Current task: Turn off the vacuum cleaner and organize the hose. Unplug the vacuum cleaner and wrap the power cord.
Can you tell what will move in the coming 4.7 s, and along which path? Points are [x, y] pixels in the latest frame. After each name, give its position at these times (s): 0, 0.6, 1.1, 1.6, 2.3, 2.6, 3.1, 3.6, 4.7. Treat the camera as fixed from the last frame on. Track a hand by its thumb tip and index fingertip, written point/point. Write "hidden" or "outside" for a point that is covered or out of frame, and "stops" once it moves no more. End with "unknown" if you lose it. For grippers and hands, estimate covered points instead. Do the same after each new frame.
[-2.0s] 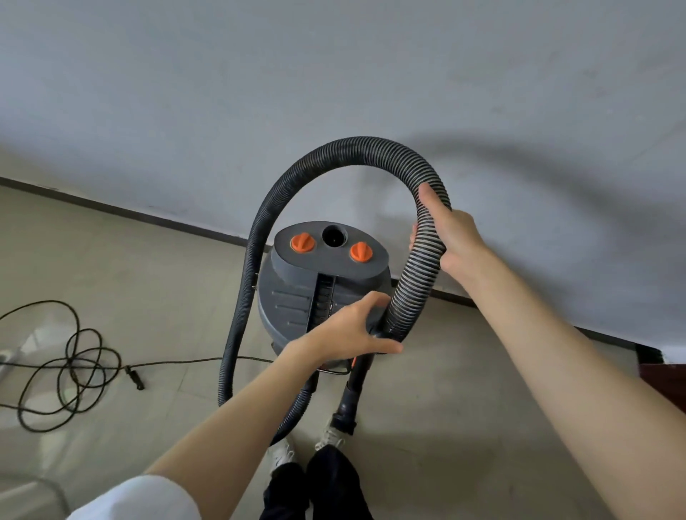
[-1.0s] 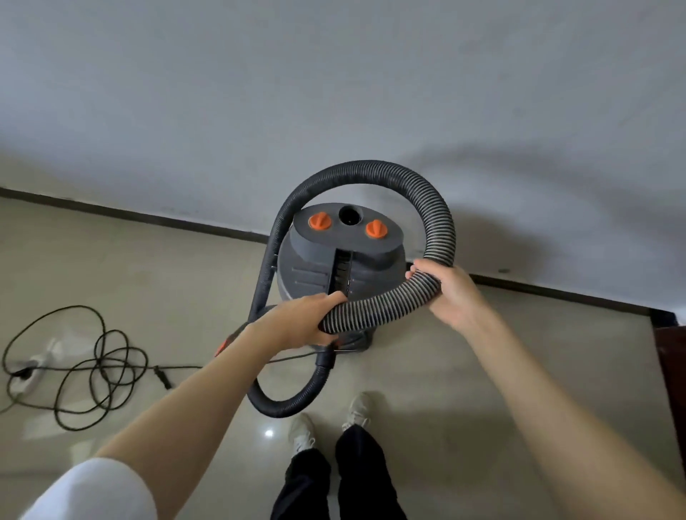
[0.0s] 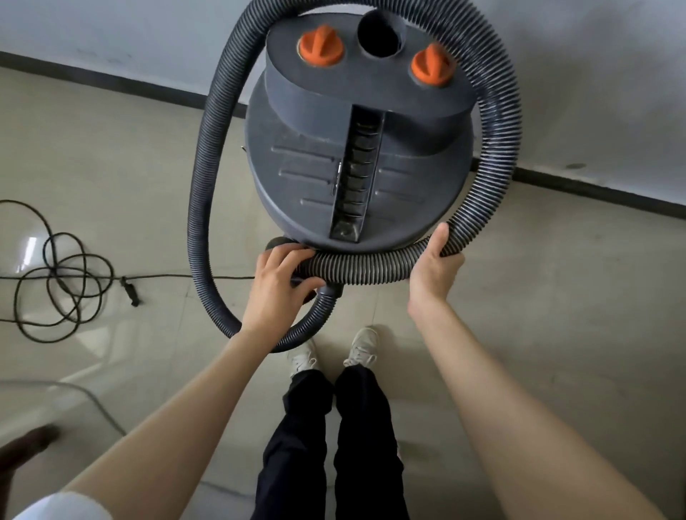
gray ribbed vacuum hose: [429, 9] [446, 15] [485, 34] [487, 35] [449, 11] outside [385, 55] [385, 55] hidden
left hand: [322, 281]/[310, 254] [351, 275]/[328, 253] [351, 273]/[326, 255] [350, 271]/[323, 254] [351, 268]/[320, 256] [346, 285]/[329, 260] [52, 250]/[41, 192] outside outside
right hand: [444, 227]/[436, 247] [410, 252]/[413, 246] [410, 257]/[411, 265] [401, 260]/[407, 269] [396, 269]/[402, 274] [398, 282]/[400, 295] [132, 223]/[171, 151] outside outside

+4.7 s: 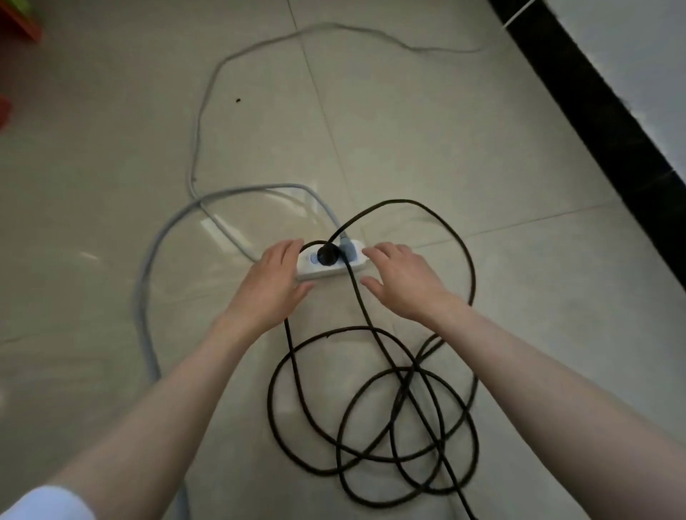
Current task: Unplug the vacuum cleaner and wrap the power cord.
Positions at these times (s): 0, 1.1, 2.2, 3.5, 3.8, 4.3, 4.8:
black power cord with plug: [394, 381] [383, 357] [415, 395] hidden hidden hidden hidden
left hand: [309, 281]/[298, 239] [324, 267]/[320, 251] [362, 315]/[392, 293] unknown
right hand: [361, 275]/[364, 246] [331, 248]/[338, 252] [428, 395]/[456, 391] unknown

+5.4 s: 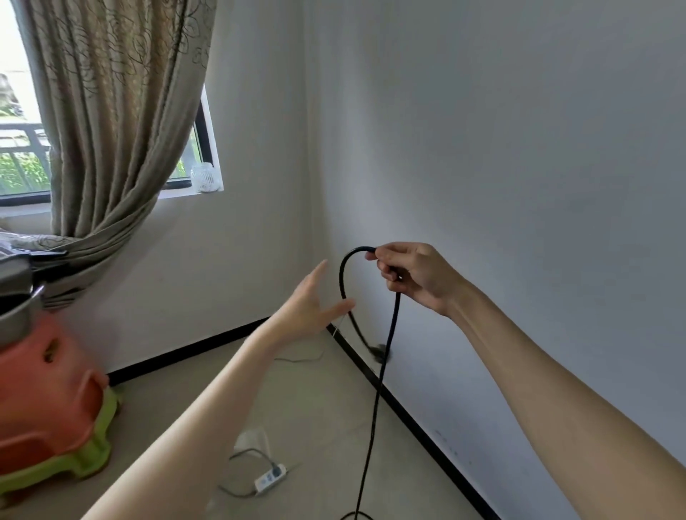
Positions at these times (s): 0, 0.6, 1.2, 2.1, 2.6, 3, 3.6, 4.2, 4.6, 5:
black power cord with plug: [388, 343] [373, 362] [356, 374] [363, 368] [341, 360] [363, 350] [327, 354] [313, 357] [350, 360] [343, 357]
left hand: [353, 299]/[330, 262] [264, 220]/[275, 234] [255, 284]/[259, 274] [331, 305]/[339, 322] [234, 213]/[243, 234] [301, 318]/[297, 347] [318, 291]/[323, 310] [241, 268]/[244, 287] [316, 326]/[333, 351] [328, 279]/[332, 295]
right hand: [375, 254]/[368, 262] [367, 343]/[363, 357] [330, 359]/[337, 367] [342, 337]/[345, 338] [363, 402]/[362, 415] [362, 321]/[357, 319] [316, 363]/[322, 373] [370, 377]/[386, 387] [345, 347]/[339, 340] [341, 393]/[350, 406]

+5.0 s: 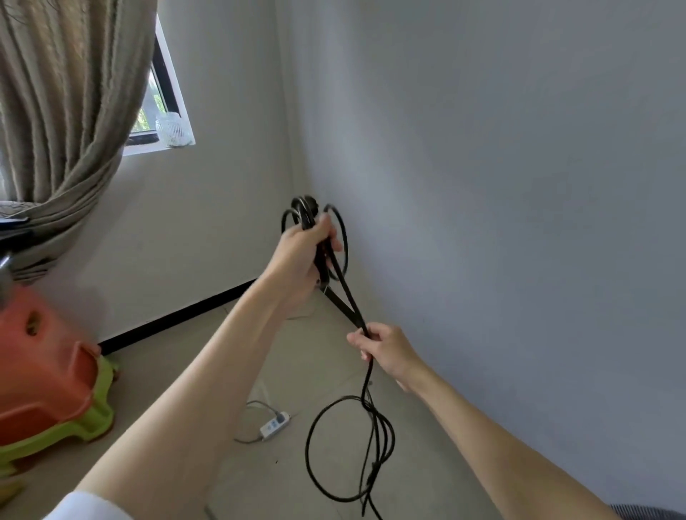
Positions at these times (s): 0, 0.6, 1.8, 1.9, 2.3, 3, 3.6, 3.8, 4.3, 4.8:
black power cord with plug: [348, 298] [336, 307] [423, 424] [421, 433] [421, 424] [405, 443] [396, 437] [393, 428] [392, 510] outside
left hand: [328, 217]/[334, 232] [259, 208]/[266, 228] [380, 363]/[379, 371] [384, 369]/[385, 378] [410, 379]/[414, 394] [421, 379]/[399, 396] [407, 407]/[405, 415] [401, 406]/[400, 410] [404, 515]/outside outside
right hand: [347, 335]/[356, 346] [403, 334]/[419, 373] [458, 425]/[455, 422] [447, 422]/[446, 423] [439, 394]/[435, 383] [428, 405]/[419, 388] [419, 399]/[422, 391] [453, 418]/[443, 417] outside outside

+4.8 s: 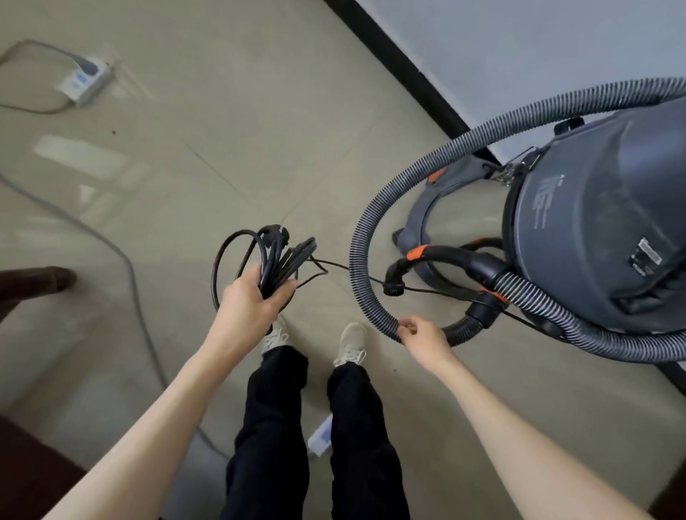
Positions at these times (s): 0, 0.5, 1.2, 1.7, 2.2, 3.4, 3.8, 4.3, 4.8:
black power cord with plug: [270, 270] [370, 418] outside outside outside outside [388, 470] [352, 448] [338, 438]
left hand: [294, 276]/[285, 286] [390, 447]/[349, 450] outside outside outside outside [399, 467]/[401, 483] [362, 447]/[361, 451] [356, 443]/[359, 454]
right hand: [400, 327]/[398, 321] [378, 375]/[361, 324] outside outside outside [613, 511]/[598, 510] [461, 390]/[454, 371] [400, 351]/[405, 342] [387, 405]/[393, 429]

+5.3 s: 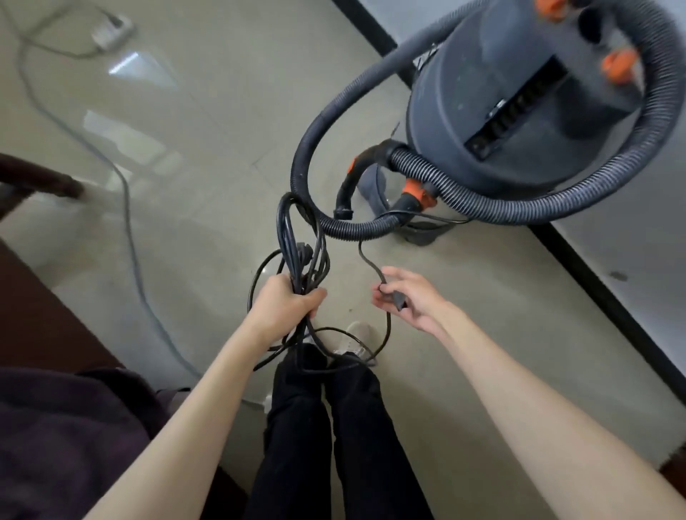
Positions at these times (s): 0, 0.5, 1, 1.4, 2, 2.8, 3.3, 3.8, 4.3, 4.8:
black power cord with plug: [301, 279] [336, 254] [320, 234] [366, 234] [320, 190] [333, 179] [345, 195] [361, 197] [360, 193] [346, 163]
left hand: [321, 290]/[310, 309] [361, 264]/[351, 278] [353, 246]/[344, 265] [396, 244]/[391, 245] [355, 195]/[352, 199] [366, 190]/[369, 182] [356, 215]/[350, 220] [362, 215]/[341, 196] [367, 175]/[376, 186] [326, 135]/[334, 145]
right hand: [379, 288]/[379, 274] [399, 281]/[384, 273] [413, 278]/[403, 269] [387, 258]/[386, 247] [424, 246]/[419, 246] [374, 220]/[377, 239] [409, 140]/[361, 189] [351, 150]/[355, 173] [355, 169]/[365, 160] [354, 147]/[358, 145]

